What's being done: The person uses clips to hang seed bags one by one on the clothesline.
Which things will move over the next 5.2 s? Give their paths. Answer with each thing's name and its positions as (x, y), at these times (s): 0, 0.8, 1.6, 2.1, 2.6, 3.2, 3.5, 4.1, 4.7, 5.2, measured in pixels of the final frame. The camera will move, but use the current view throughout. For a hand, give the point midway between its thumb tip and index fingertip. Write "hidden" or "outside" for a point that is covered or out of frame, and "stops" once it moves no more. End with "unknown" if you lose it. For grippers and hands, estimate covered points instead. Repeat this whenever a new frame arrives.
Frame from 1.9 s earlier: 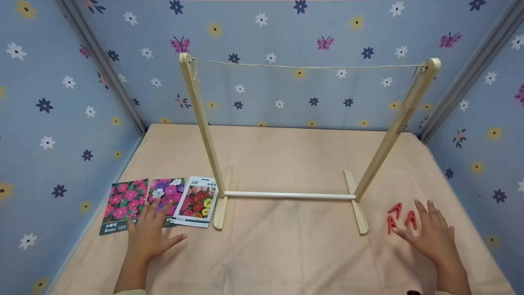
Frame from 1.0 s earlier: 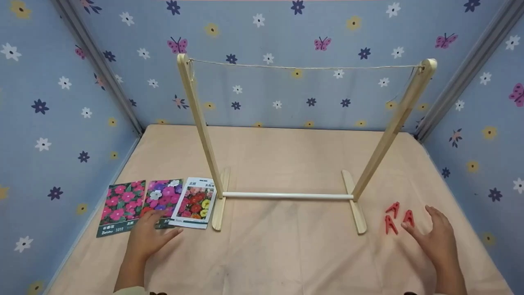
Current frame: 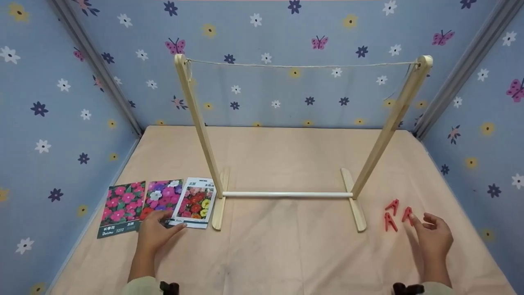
white seed packet with red and yellow flowers: (195, 202) (195, 202) (194, 199) (194, 198) (192, 198) (186, 196) (182, 198) (196, 199) (220, 199) (233, 194)
red plastic clothespin: (408, 215) (408, 215) (410, 216) (415, 212) (415, 208) (406, 207) (398, 210) (383, 214) (364, 211) (347, 201)
left hand: (175, 214) (178, 212) (175, 209) (172, 208) (171, 208) (165, 210) (164, 211) (176, 211) (199, 212) (210, 206)
right hand: (413, 210) (402, 212) (404, 216) (409, 212) (407, 207) (401, 207) (395, 209) (381, 214) (362, 209) (347, 199)

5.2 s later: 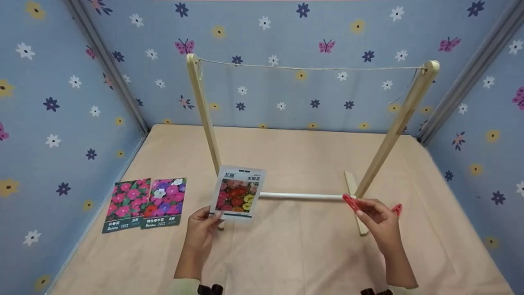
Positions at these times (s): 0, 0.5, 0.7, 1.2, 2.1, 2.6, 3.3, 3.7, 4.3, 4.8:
white seed packet with red and yellow flowers: (237, 193) (238, 179) (237, 173) (238, 155) (241, 128) (241, 119) (245, 115) (245, 114) stops
red plastic clothespin: (351, 203) (347, 185) (347, 179) (336, 159) (311, 114) (293, 94) (269, 72) (262, 65) (258, 66) (257, 67)
left hand: (214, 205) (214, 192) (213, 186) (213, 173) (217, 148) (217, 140) (218, 136) (219, 134) stops
right hand: (351, 202) (348, 186) (348, 179) (338, 160) (314, 113) (295, 92) (274, 66) (269, 56) (263, 57) (262, 58)

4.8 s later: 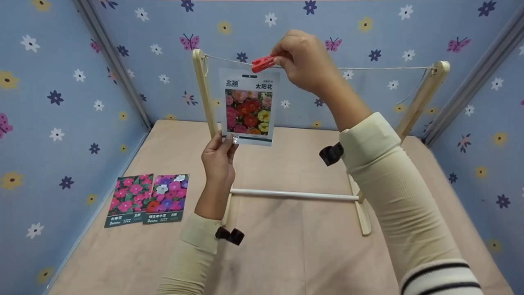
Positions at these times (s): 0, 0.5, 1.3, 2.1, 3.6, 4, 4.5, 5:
left hand: (223, 128) (221, 127) (218, 127) (220, 129) (218, 145) (218, 150) (214, 156) (208, 164)
right hand: (269, 54) (266, 59) (265, 67) (269, 58) (313, 80) (324, 114) (335, 137) (348, 158)

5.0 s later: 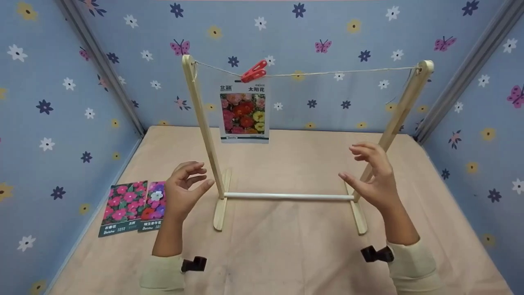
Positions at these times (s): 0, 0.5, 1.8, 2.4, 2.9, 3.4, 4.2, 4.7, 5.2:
left hand: (203, 169) (193, 177) (165, 195) (154, 200) (140, 206) (136, 212) (139, 216) stops
right hand: (341, 159) (367, 169) (401, 195) (403, 206) (398, 214) (390, 221) (383, 223) stops

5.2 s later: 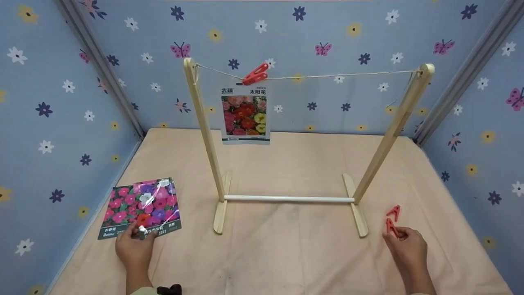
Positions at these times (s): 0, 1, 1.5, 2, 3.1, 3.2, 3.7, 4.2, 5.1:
seed packet with purple, pink and white petunias: (156, 207) (157, 206) (158, 205) (160, 201) (170, 188) (170, 187) (182, 190) (209, 192) (244, 187)
red plastic clothespin: (391, 228) (395, 225) (398, 222) (395, 221) (388, 219) (388, 219) (380, 217) (375, 214) (371, 203)
left hand: (139, 223) (138, 220) (138, 218) (141, 213) (153, 205) (153, 205) (167, 205) (190, 207) (223, 198)
right hand: (384, 228) (390, 224) (392, 221) (391, 220) (386, 218) (385, 218) (379, 215) (374, 211) (372, 201)

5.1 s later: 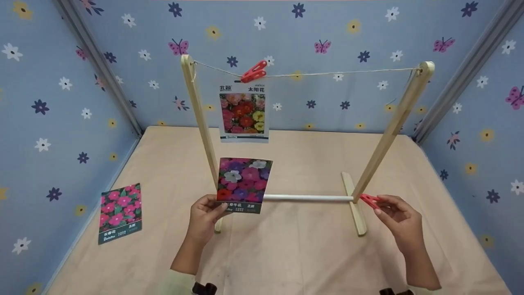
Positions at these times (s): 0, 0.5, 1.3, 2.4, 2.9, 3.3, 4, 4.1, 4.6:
seed packet with purple, pink and white petunias: (242, 185) (254, 178) (276, 163) (291, 136) (297, 130) (301, 124) (303, 120) stops
red plastic clothespin: (370, 202) (364, 185) (354, 156) (345, 108) (341, 91) (336, 77) (328, 70) (326, 70) (319, 79)
left hand: (222, 197) (233, 190) (251, 174) (264, 152) (269, 147) (273, 143) (275, 139) stops
right hand: (370, 200) (366, 184) (358, 154) (350, 107) (346, 87) (343, 72) (335, 63) (334, 62) (325, 69)

